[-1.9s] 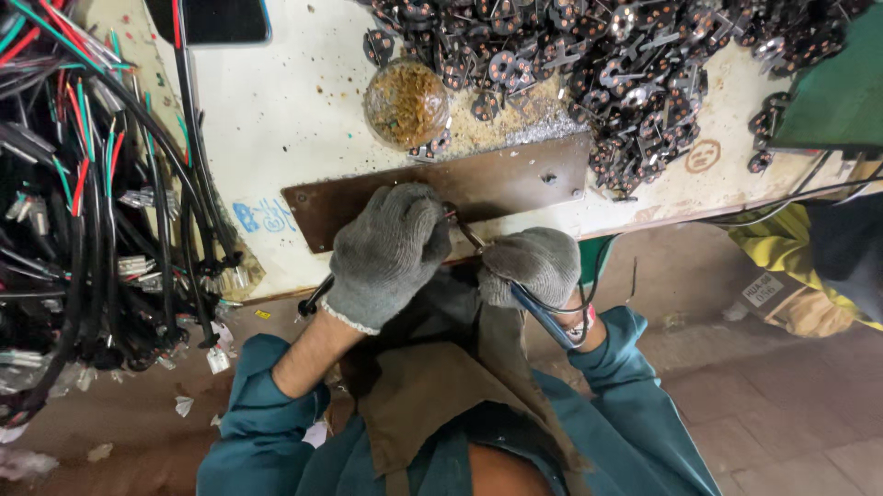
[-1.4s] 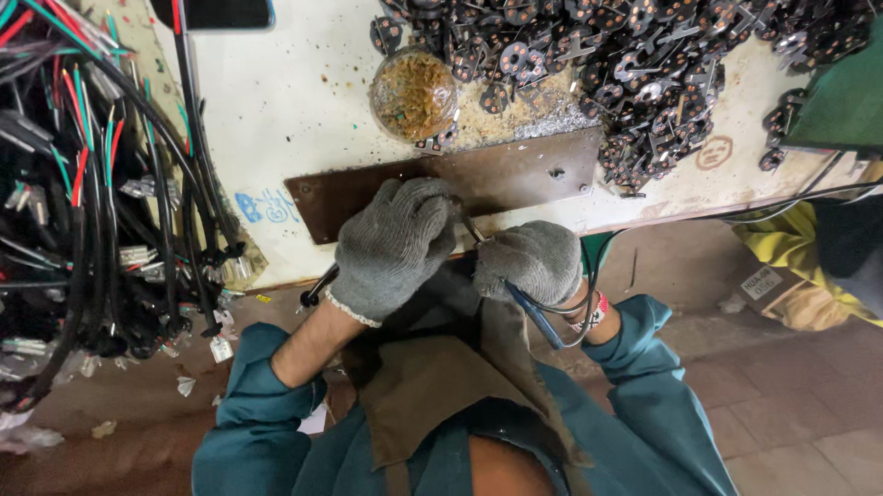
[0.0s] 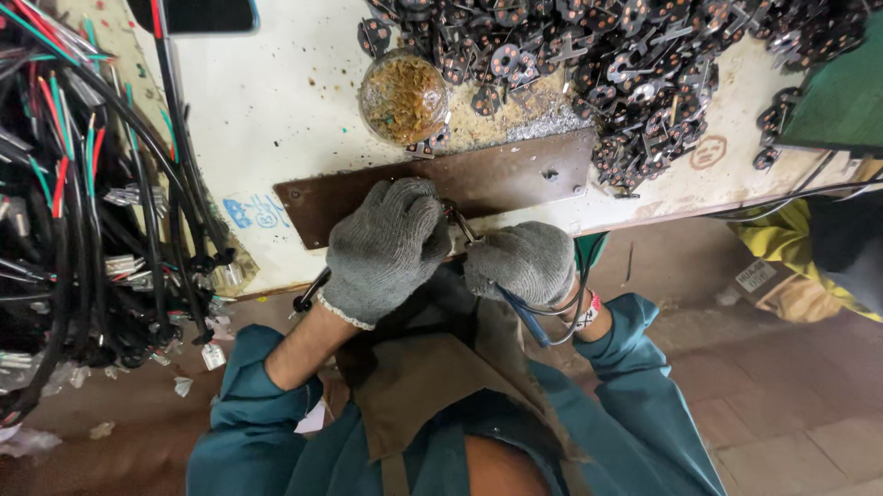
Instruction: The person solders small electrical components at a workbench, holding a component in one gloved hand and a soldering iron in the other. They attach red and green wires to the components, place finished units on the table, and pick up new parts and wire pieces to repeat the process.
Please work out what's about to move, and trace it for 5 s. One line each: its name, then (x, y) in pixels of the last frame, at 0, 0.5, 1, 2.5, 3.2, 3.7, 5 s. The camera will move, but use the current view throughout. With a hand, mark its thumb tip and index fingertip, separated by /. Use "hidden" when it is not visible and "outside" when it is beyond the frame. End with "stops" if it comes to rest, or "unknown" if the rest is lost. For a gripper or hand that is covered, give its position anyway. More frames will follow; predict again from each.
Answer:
blue-handled soldering iron: (505, 289) (554, 286) (535, 246) (527, 239) (539, 232) (543, 285) (514, 273)
black cable with red and green wires: (315, 288) (286, 303) (292, 300) (374, 248) hidden hidden hidden
small round black switch component: (446, 208) (406, 210) (413, 204) (436, 213) hidden hidden hidden
left hand: (435, 224)/(430, 211) (395, 214)/(387, 212) (407, 211)/(396, 208) (372, 243)/(360, 215) (181, 166)/(121, 129) (429, 254)/(448, 247) (406, 233)/(398, 222)
right hand: (477, 272)/(474, 259) (522, 227)/(539, 214) (495, 189)/(520, 189) (480, 202)/(519, 192) (500, 196)/(532, 191) (504, 243)/(511, 241) (440, 255)/(454, 243)

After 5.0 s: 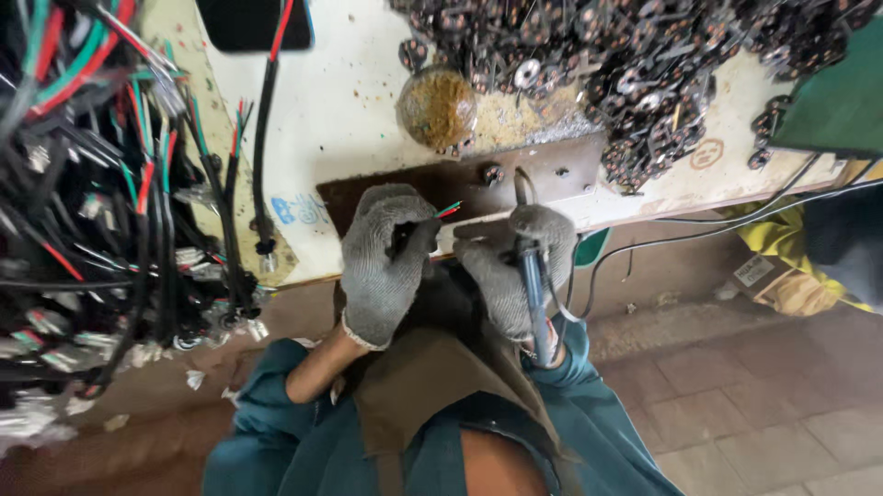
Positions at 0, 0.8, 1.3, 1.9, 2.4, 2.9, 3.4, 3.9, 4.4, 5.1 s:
blue-handled soldering iron: (530, 265) (536, 279) (530, 268) (532, 256) (537, 234) (509, 235) (531, 263) (521, 269) (526, 263) (517, 268)
black cable with red and green wires: (421, 223) (452, 265) (460, 279) (461, 253) (435, 151) (444, 200) (457, 195) hidden hidden hidden
small round black switch component: (491, 174) (491, 174) (491, 174) (491, 174) (491, 174) (463, 187) stops
left hand: (431, 229)/(425, 219) (445, 277)/(445, 263) (450, 265)/(450, 278) (451, 258)/(452, 256) (431, 158)/(416, 149) (438, 205)/(424, 201) (452, 203)/(443, 193) (455, 209)/(449, 192) (460, 202)/(454, 184) (459, 212)/(453, 189)
right hand: (462, 249)/(475, 238) (469, 280)/(483, 253) (462, 268)/(467, 257) (470, 256)/(487, 246) (494, 198)/(517, 194) (469, 210)/(509, 200) (496, 241)/(508, 229) (489, 242)/(495, 232) (493, 232)/(498, 226) (484, 247)/(488, 236)

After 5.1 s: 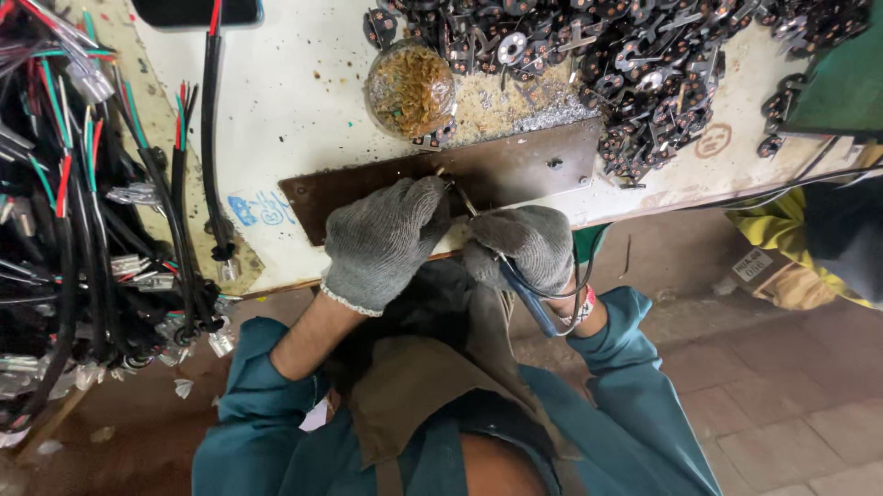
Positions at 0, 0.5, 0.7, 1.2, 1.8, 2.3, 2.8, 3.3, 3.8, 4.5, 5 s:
blue-handled soldering iron: (506, 269) (588, 287) (496, 276) (526, 248) (540, 238) (534, 234) (561, 235) (494, 244) (486, 244) (502, 237) (522, 271)
black cable with red and green wires: hidden hidden hidden (452, 220) (445, 219) (449, 214) (395, 167) (437, 249) (441, 224) (439, 200) (437, 198)
small round black switch component: (446, 179) (448, 181) (448, 182) (448, 184) (427, 183) (435, 184) (337, 131) (432, 208) (440, 203) (450, 195) (448, 195)
left hand: (442, 209)/(435, 184) (440, 193)/(437, 184) (443, 194)/(433, 195) (447, 208)/(427, 199) (436, 220)/(443, 224) (444, 227)/(446, 220) (398, 187)/(388, 179) (429, 245)/(425, 238) (432, 226)/(428, 212) (434, 211)/(427, 200) (431, 206)/(426, 192)
right hand: (471, 247)/(475, 234) (520, 235)/(525, 222) (470, 230)/(465, 221) (463, 227)/(473, 220) (476, 227)/(487, 212) (470, 223)/(487, 202) (491, 199)/(505, 186) (462, 222)/(466, 208) (444, 234)/(468, 218) (446, 222)/(470, 196) (480, 237)/(480, 223)

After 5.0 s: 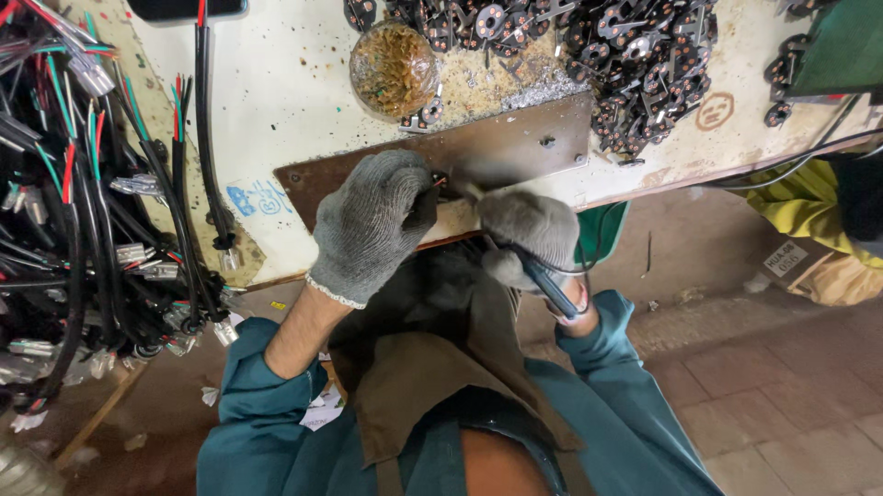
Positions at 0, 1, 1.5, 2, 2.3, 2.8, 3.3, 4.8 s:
blue-handled soldering iron: (524, 259) (514, 261) (499, 266) (500, 269) (590, 278) (568, 117) (569, 215) (543, 206)
black cable with red and green wires: (433, 186) hidden hidden hidden hidden (401, 188) (402, 185) hidden
black cable with red and green wires: (203, 131) (203, 131) (203, 131) (203, 131) (203, 131) (203, 131) (203, 131) (198, 55)
small round black switch component: (441, 180) (445, 184) (447, 191) (444, 189) (427, 186) (405, 186) (407, 181) hidden
left hand: (428, 195)/(421, 180) (430, 201)/(428, 189) (431, 205)/(432, 187) (434, 217)/(430, 196) (417, 201)/(410, 186) (399, 197)/(393, 190) (403, 197)/(394, 192) (254, 129)/(205, 93)
right hand: (481, 226)/(479, 211) (474, 233)/(478, 220) (468, 249)/(473, 231) (477, 256)/(474, 235) (513, 218)/(529, 213) (542, 29)/(570, 15) (528, 158)/(559, 145) (507, 170)/(540, 173)

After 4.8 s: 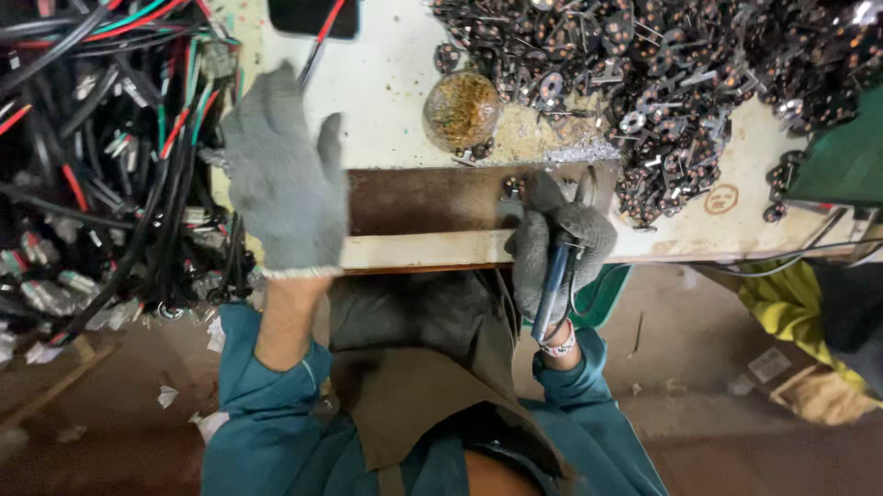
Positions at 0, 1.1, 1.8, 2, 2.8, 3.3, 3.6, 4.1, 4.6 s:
blue-handled soldering iron: (563, 255) (557, 278) (528, 299) (560, 285) (558, 251) (524, 254) (548, 288) (534, 297) (524, 300)
black cable with red and green wires: (306, 69) (441, 265) (440, 264) (451, 273) (439, 215) (374, 256) (337, 279) (346, 271) (348, 264)
small round black switch component: (512, 186) (512, 186) (512, 186) (512, 186) (512, 186) (479, 198) stops
left hand: (325, 138)/(297, 100) (451, 280)/(451, 253) (459, 280)/(461, 261) (464, 282)/(465, 270) (441, 215)/(430, 211) (410, 169)/(400, 162) (458, 226)/(454, 215) (463, 225)/(461, 210) (471, 233)/(468, 215)
right hand: (536, 218)/(566, 225) (497, 266)/(519, 245) (473, 272)/(506, 253) (486, 272)/(501, 261) (515, 217)/(551, 210) (474, 219)/(502, 208) (498, 270)/(518, 229) (502, 269)/(508, 254) (493, 275)/(503, 258)

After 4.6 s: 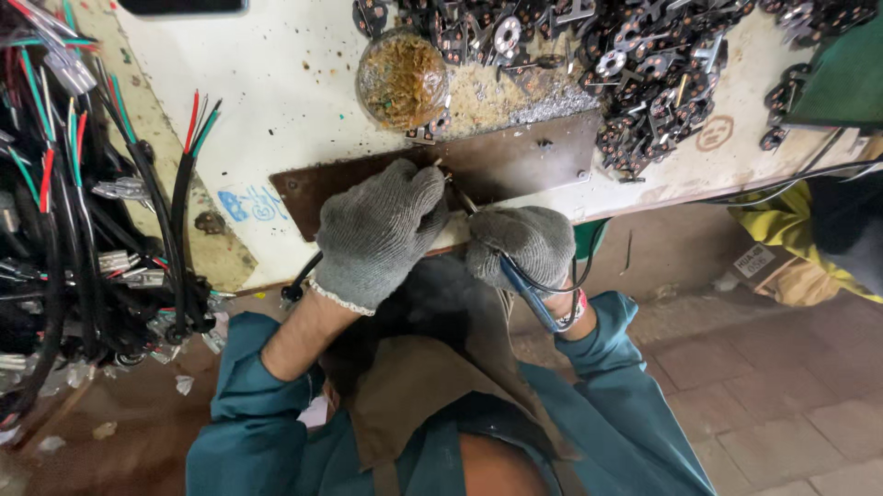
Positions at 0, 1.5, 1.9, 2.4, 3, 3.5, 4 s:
blue-handled soldering iron: (508, 266) (540, 226) (484, 272) (506, 280) (536, 255) (539, 254) (549, 230)
black cable with red and green wires: (306, 271) (299, 280) (308, 274) (423, 189) (431, 216) (430, 234) (350, 132)
small round black switch component: (443, 174) (443, 172) (442, 170) (424, 173) (430, 174) (434, 190) (331, 73)
left hand: (440, 206)/(432, 188) (440, 195)/(434, 186) (440, 181)/(428, 186) (433, 226)/(432, 215) (430, 232)/(431, 213) (440, 240)/(442, 230) (364, 121)/(350, 120)
right hand: (472, 244)/(480, 226) (539, 235)/(543, 195) (453, 240)/(459, 227) (463, 247)/(458, 217) (468, 235)/(489, 214) (457, 231)/(470, 221) (498, 196)/(502, 178)

